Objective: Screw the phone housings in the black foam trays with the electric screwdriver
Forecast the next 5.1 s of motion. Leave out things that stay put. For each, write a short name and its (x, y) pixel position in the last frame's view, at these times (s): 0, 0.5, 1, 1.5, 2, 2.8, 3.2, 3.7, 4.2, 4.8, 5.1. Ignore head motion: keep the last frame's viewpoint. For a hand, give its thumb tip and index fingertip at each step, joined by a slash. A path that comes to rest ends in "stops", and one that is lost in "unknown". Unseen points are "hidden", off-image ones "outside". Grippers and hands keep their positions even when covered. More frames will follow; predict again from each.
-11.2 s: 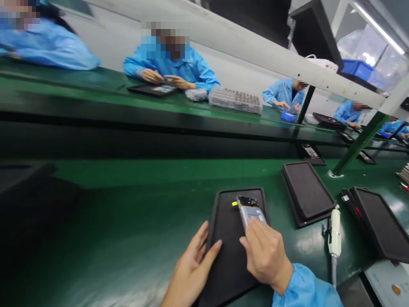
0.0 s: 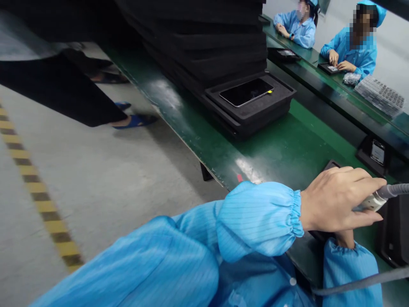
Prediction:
cream electric screwdriver: (371, 202) (360, 200) (403, 268) outside (372, 199) (364, 206) (404, 231) (403, 259) (363, 250) (366, 251) (366, 251)
left hand: (382, 218)/(384, 186) (338, 178)/(343, 169) (310, 216)/(322, 206) (307, 214)/(316, 205) (310, 217)/(319, 207) (310, 217)/(321, 208) (308, 213)/(320, 204) (320, 182)/(328, 179) (322, 190)/(336, 178) (336, 212)/(341, 183) (335, 201)/(338, 176)

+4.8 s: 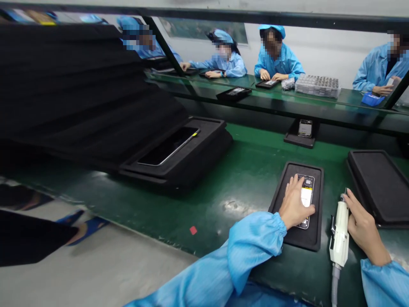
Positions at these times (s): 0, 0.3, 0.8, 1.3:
phone housing with yellow tab: (305, 200) (294, 195) (299, 201) (303, 200)
left hand: (311, 207)/(305, 178) (302, 198)/(298, 173) (301, 190)/(297, 173) (308, 212)/(303, 184)

